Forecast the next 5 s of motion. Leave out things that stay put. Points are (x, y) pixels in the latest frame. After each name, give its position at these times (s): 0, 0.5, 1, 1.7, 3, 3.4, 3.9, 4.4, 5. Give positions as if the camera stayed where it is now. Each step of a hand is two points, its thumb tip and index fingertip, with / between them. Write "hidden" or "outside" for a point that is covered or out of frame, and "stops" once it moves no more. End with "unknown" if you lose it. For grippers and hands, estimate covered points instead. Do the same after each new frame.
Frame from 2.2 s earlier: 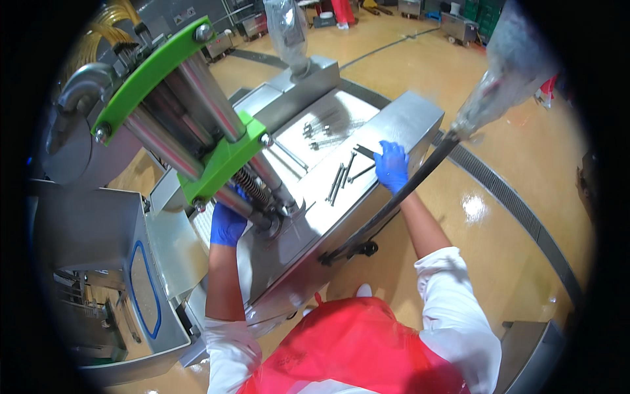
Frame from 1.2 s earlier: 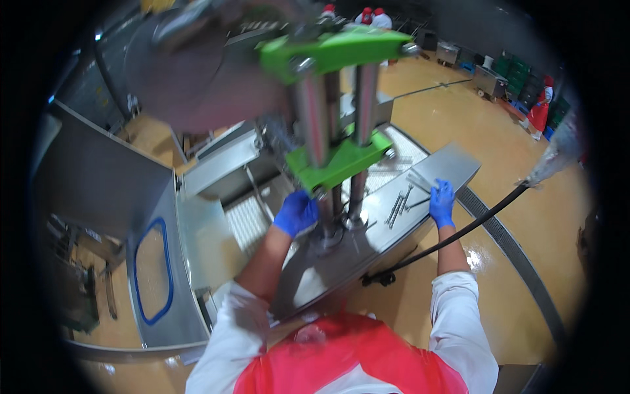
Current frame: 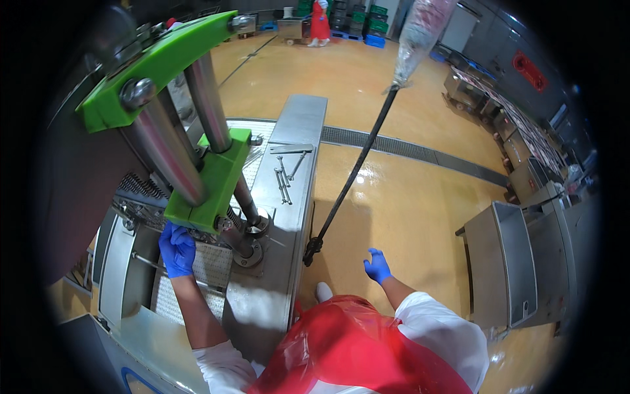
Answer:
steel injector needle cluster: hidden hidden hidden (226, 237) (211, 233) (206, 231) (202, 238) (209, 234) (210, 238)
left hand: (170, 224)/(168, 226) (175, 234)/(178, 229) (178, 249)/(185, 253) (229, 244)/(222, 232) (220, 232)/(197, 231) (219, 230)/(199, 233) (211, 233)/(196, 227) (215, 236)/(201, 224) (218, 236)/(202, 228)
right hand: (365, 261)/(371, 250) (349, 257)/(342, 248) (274, 280)/(268, 275) (273, 278)/(268, 274) (272, 279)/(266, 274) stops

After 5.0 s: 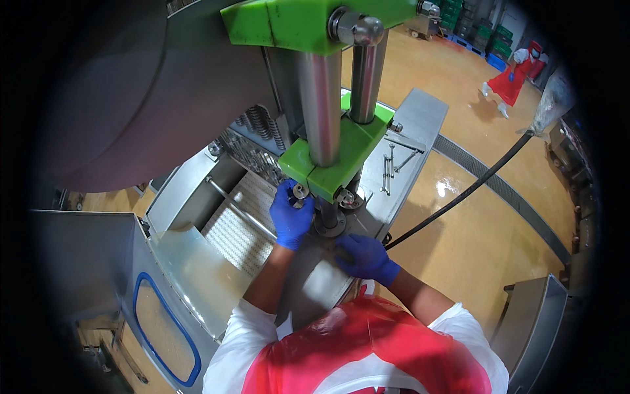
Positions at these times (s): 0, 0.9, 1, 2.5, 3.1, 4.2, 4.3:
flat steel wrench: (405, 142) (405, 142) (405, 142) (405, 142) (405, 142) (306, 263) (297, 234)
left hand: (310, 194)/(296, 181) (309, 194)/(306, 187) (308, 194)/(304, 187) (308, 193)/(301, 191) (301, 195)/(299, 188) (295, 193)/(292, 180) (294, 191)/(293, 178)
right hand: (339, 259)/(339, 247) (294, 213)/(295, 195) (293, 212)/(294, 195) (288, 212)/(291, 201) (384, 159)/(381, 155) (311, 265)/(319, 270) (290, 249)/(298, 253)

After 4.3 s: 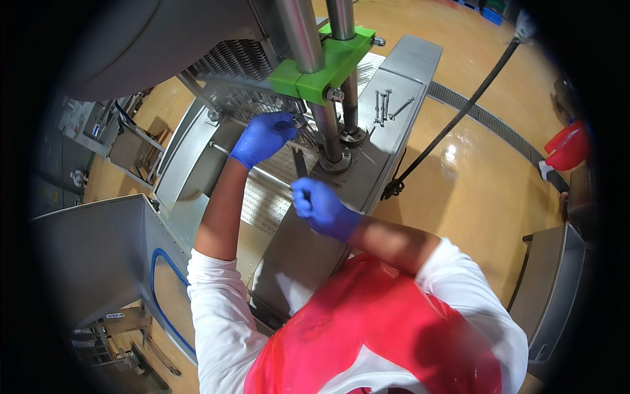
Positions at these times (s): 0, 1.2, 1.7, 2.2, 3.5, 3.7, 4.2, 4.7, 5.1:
flat steel wrench: (301, 170) hidden hidden (287, 162) (392, 139) stops
steel injector needle cluster: (297, 122) (295, 126) (294, 123) (269, 127) (280, 140) (291, 132) (271, 115) (274, 122) (333, 188)
left hand: (294, 131)/(292, 121) (296, 133)/(289, 119) (302, 131)/(288, 120) (277, 125)/(271, 122) (291, 138)/(282, 136) (298, 132)/(287, 131) (285, 111)/(269, 111) (284, 114)/(268, 107) (283, 116)/(267, 112)
right hand: (296, 189)/(305, 192) (284, 146)/(290, 147) (281, 149)/(287, 146) (274, 180)/(274, 180) (377, 155)/(381, 150) (372, 166)/(377, 154) (289, 183)/(290, 163) (283, 181)/(281, 168) (346, 212)/(340, 197)

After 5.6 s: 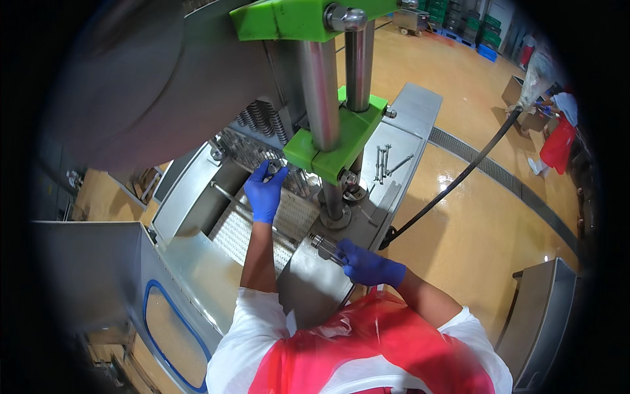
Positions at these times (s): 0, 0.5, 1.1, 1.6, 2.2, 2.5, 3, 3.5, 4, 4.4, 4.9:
steel injector needle cluster: (328, 248) (328, 248) (314, 229) (316, 224) (322, 265) (322, 260) (322, 257) (321, 260) (299, 221) (317, 244) (312, 289)
steel injector needle cluster: (275, 168) (272, 166) (214, 198) (335, 223) (337, 277) (336, 272) (337, 270) (335, 271) (323, 228) (339, 247) (326, 297)
steel injector needle cluster: hidden hidden hidden hidden (263, 163) (264, 157) (262, 161) (235, 163) (254, 205) (303, 240) (298, 270)
left hand: (285, 169)/(271, 160) (283, 167)/(270, 157) (216, 202)/(217, 188) (282, 190)/(275, 187) (274, 163)/(267, 164) (273, 161)/(263, 161) (272, 164)/(263, 162) (232, 157)/(230, 156) (263, 219)/(261, 203) (288, 255)/(298, 241) (260, 198)/(253, 190)
right hand: (347, 268)/(337, 253) (348, 268)/(338, 253) (324, 255)/(319, 234) (324, 249)/(326, 222) (341, 257)/(333, 248) (341, 254)/(331, 244) (344, 254)/(333, 242) (345, 255)/(333, 242) (307, 248)/(310, 229) (334, 253)/(324, 236) (334, 300)/(302, 276)

